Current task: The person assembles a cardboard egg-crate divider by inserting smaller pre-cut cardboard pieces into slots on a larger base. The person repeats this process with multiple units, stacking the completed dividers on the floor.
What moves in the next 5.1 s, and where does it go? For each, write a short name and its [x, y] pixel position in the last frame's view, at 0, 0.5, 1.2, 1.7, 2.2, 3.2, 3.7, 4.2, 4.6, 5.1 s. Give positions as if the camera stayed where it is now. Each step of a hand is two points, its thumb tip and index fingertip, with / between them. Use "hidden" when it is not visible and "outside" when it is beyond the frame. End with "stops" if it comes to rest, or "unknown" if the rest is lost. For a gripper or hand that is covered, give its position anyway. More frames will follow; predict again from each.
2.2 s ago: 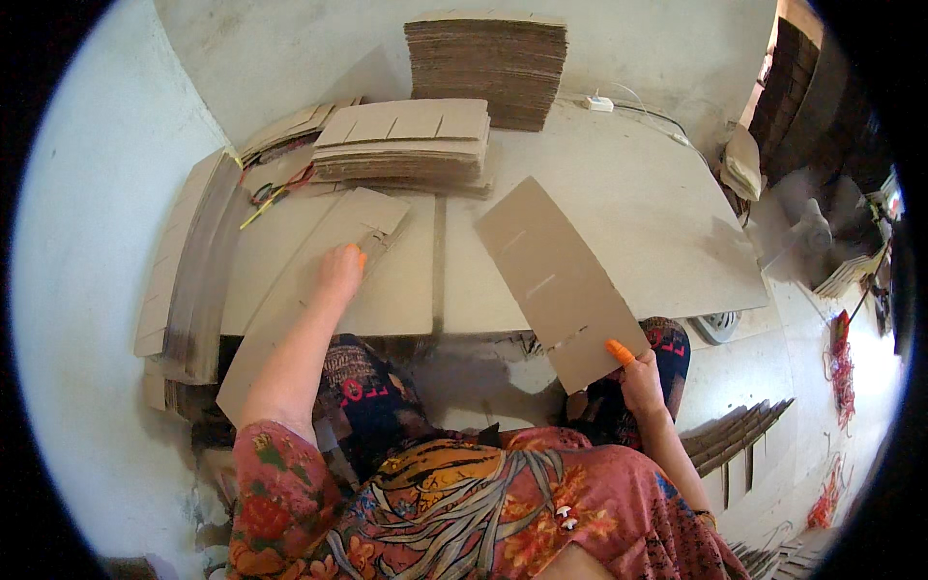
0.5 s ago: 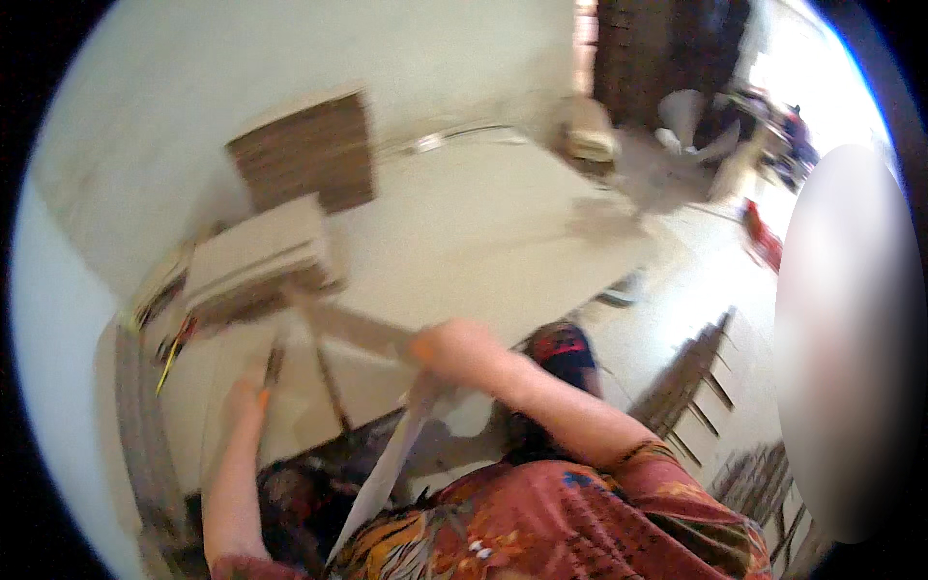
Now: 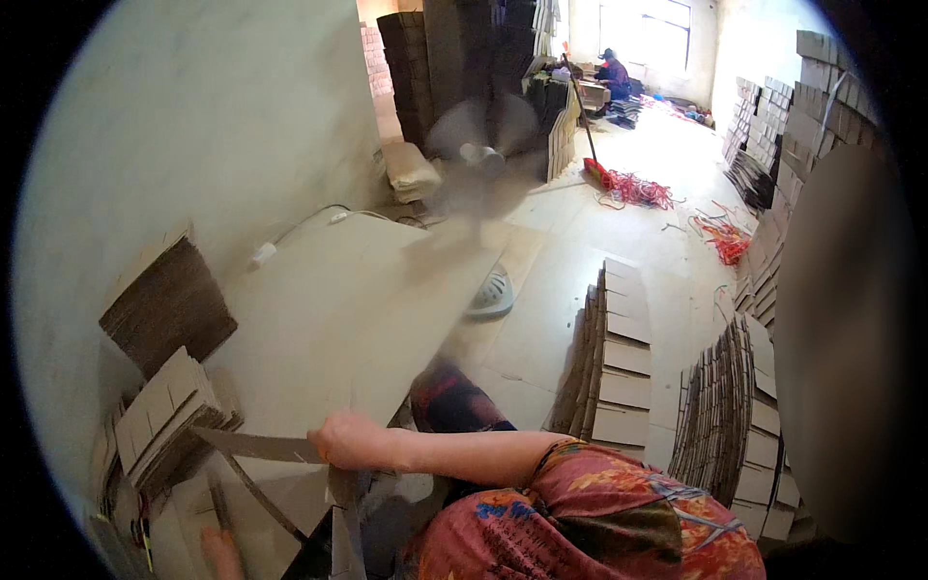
short slotted cardboard piece: [278, 449] [275, 451] [264, 433] [297, 444] [283, 440] [296, 437] [299, 355] [317, 317] [335, 317] [350, 321]
long slotted cardboard strip: [345, 539] [346, 541] [340, 578] [343, 546] [357, 566] [355, 550] [342, 505] [329, 459] [341, 471] [350, 442]
long slotted cardboard strip: [193, 529] [193, 529] outside [317, 555] [319, 547] [306, 536] [315, 484] [302, 445] [315, 442] [318, 417]
long slotted cardboard strip: hidden hidden hidden [207, 550] [207, 573] [267, 551] [270, 479] [270, 423] [287, 418] [292, 401]
left hand: [222, 533]/[218, 533] [222, 537]/[222, 541] [205, 507]/[202, 515] [291, 455]/[298, 460] [229, 526]/[216, 528] [240, 441]/[249, 450] [204, 417]/[172, 390] [194, 405]/[187, 404] [172, 408]/[176, 404] [193, 415]/[189, 400]
right hand: [331, 446]/[326, 441] [332, 450]/[327, 447] [341, 422]/[308, 408] [339, 428]/[303, 417] [348, 417]/[315, 409] [359, 415]/[322, 411] [349, 330]/[324, 325] [336, 304]/[330, 275] [356, 329]/[354, 316] [427, 249]/[434, 219]

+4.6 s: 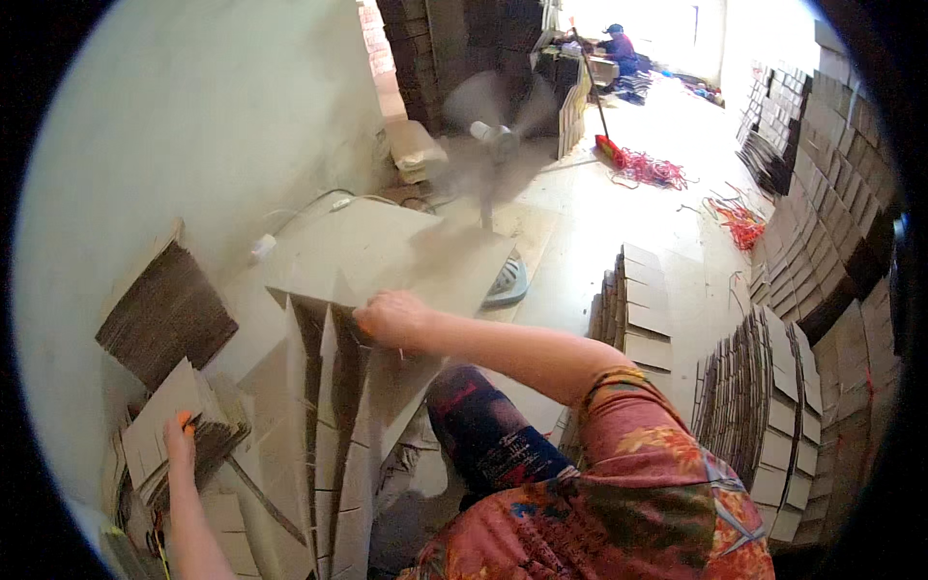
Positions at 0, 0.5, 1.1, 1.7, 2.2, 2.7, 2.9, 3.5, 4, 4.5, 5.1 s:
long slotted cardboard strip: [355, 486] [361, 455] stops
long slotted cardboard strip: [326, 457] [327, 430] stops
long slotted cardboard strip: [296, 435] [299, 414] stops
small bunch of short slotted cardboard pieces: [162, 420] [170, 425] [166, 421] [219, 503] stops
left hand: [181, 419]/[185, 415] [203, 426]/[197, 410] [186, 441]/[183, 429] [281, 532]/[275, 518] [282, 532]/[276, 518] [280, 530]/[273, 517] [281, 530]/[275, 519] [282, 533]/[273, 519] [286, 537]/[275, 522] [287, 536]/[272, 519] [280, 533]/[266, 517]
right hand: [364, 333]/[362, 318] [437, 246]/[443, 211] [575, 257]/[593, 230] [605, 261]/[622, 241] [612, 267]/[628, 251] [616, 212]/[628, 197] [615, 170]/[626, 156] [559, 230]/[562, 235] [519, 252]/[520, 261] [477, 361]/[478, 346] [504, 296]/[499, 281]

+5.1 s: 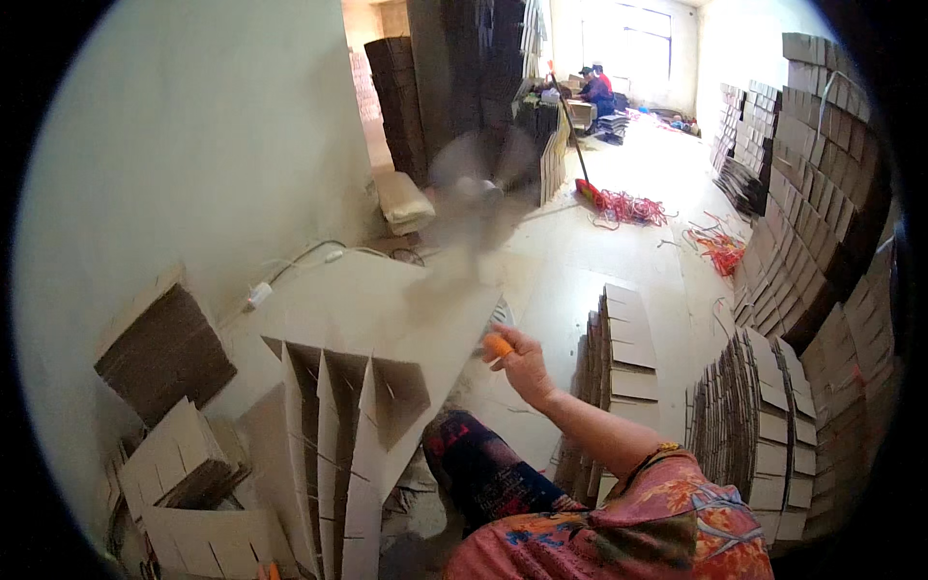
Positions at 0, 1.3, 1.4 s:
left hand: [278, 576]/[263, 561] [260, 568]/[247, 550] [265, 574]/[251, 556]
right hand: [489, 344]/[484, 330] [431, 494]/[421, 486] [432, 497]/[423, 490]

